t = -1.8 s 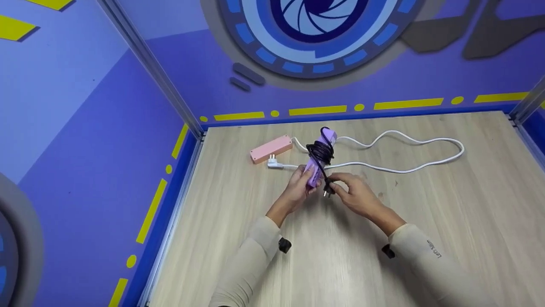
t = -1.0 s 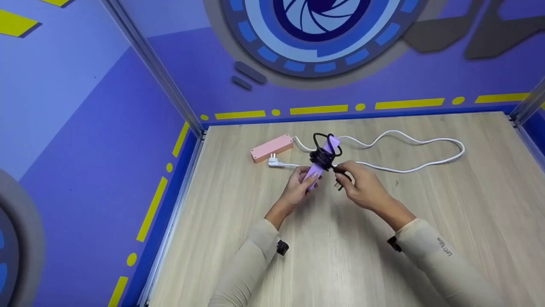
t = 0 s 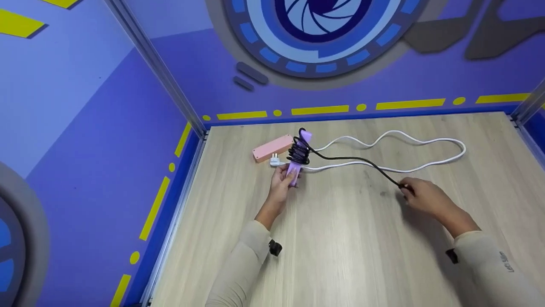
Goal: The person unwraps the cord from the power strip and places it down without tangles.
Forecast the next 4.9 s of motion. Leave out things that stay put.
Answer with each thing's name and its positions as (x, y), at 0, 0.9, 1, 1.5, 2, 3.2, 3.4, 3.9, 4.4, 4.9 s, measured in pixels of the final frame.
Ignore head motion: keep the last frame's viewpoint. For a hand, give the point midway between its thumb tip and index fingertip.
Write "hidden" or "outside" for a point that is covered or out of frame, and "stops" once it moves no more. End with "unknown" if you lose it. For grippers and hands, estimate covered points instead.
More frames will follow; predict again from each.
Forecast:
purple power strip with black cord: (299, 156) (305, 159) (305, 160) (315, 159) (324, 161) (306, 162) (302, 160) (311, 162) (322, 161) (322, 163)
left hand: (296, 171) (301, 174) (302, 173) (309, 173) (317, 176) (302, 176) (298, 174) (307, 175) (317, 175) (318, 178)
right hand: (402, 191) (403, 190) (401, 188) (360, 181) (336, 178) (366, 177) (373, 182) (369, 178) (342, 186) (347, 178)

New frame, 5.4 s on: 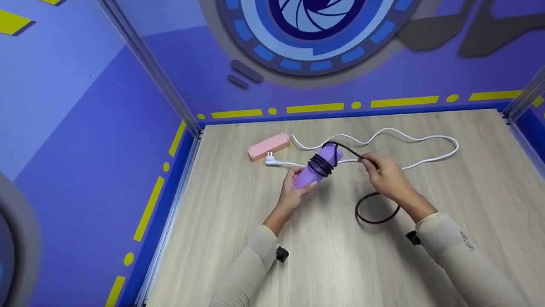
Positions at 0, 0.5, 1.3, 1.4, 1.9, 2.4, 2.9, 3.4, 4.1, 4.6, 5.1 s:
purple power strip with black cord: (318, 166) (317, 166) (303, 157) (304, 157) (313, 157) (318, 163) (321, 172) (313, 171) (307, 169) (317, 168) (319, 172)
left hand: (313, 179) (312, 179) (300, 171) (300, 171) (309, 171) (314, 176) (317, 183) (307, 182) (301, 180) (312, 179) (314, 181)
right hand: (363, 164) (380, 172) (376, 184) (367, 182) (326, 182) (332, 179) (350, 169) (366, 171) (366, 183) (330, 185) (337, 179)

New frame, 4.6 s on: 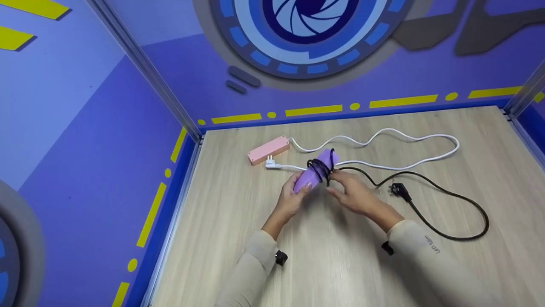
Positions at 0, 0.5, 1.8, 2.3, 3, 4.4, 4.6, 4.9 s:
purple power strip with black cord: (316, 171) (318, 175) (301, 167) (309, 166) (310, 168) (295, 166) (297, 165) (303, 163)
left hand: (311, 181) (313, 183) (299, 177) (305, 176) (306, 177) (292, 175) (294, 175) (300, 174)
right hand: (329, 186) (336, 181) (372, 184) (347, 180) (334, 186) (374, 186) (374, 185) (363, 171)

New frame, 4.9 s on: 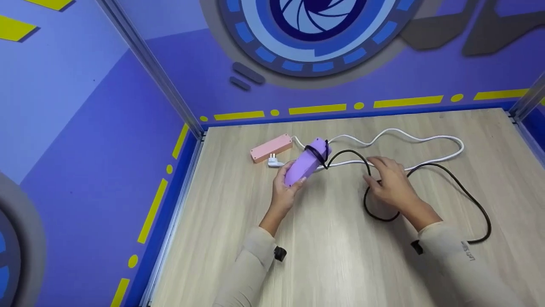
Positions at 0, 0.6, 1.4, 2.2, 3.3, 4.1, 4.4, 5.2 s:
purple power strip with black cord: (307, 162) (319, 164) (308, 164) (306, 168) (316, 173) (281, 173) (283, 177) (282, 183)
left hand: (304, 172) (314, 174) (305, 174) (302, 178) (310, 183) (278, 182) (278, 186) (274, 189)
right hand: (367, 171) (343, 177) (374, 165) (373, 179) (349, 167) (398, 161) (404, 163) (412, 166)

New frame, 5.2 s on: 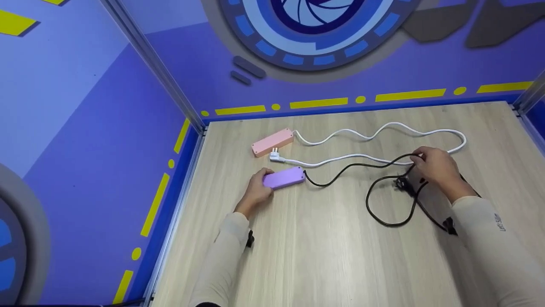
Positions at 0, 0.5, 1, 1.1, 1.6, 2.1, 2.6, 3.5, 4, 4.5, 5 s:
left hand: (275, 184) (289, 176) (379, 197) (382, 203) (422, 244) (415, 206) (408, 196) (355, 209) (367, 202) (363, 197) (314, 198)
right hand: (413, 159) (408, 162) (415, 159) (418, 160) (429, 165) (428, 167) (424, 175) (440, 179) (436, 179) (434, 176) (455, 173)

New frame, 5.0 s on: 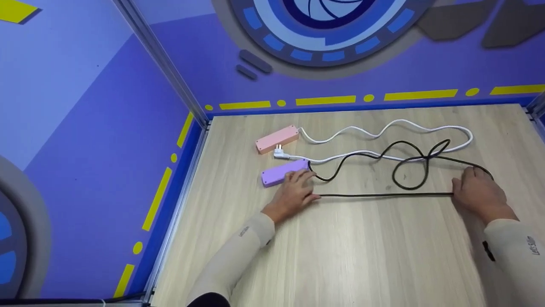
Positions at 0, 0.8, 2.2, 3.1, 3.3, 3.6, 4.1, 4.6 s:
purple power strip with black cord: (285, 172) (256, 174) (242, 168) stops
left hand: (317, 197) (270, 192) (260, 180) stops
right hand: (464, 177) (526, 189) (526, 185) stops

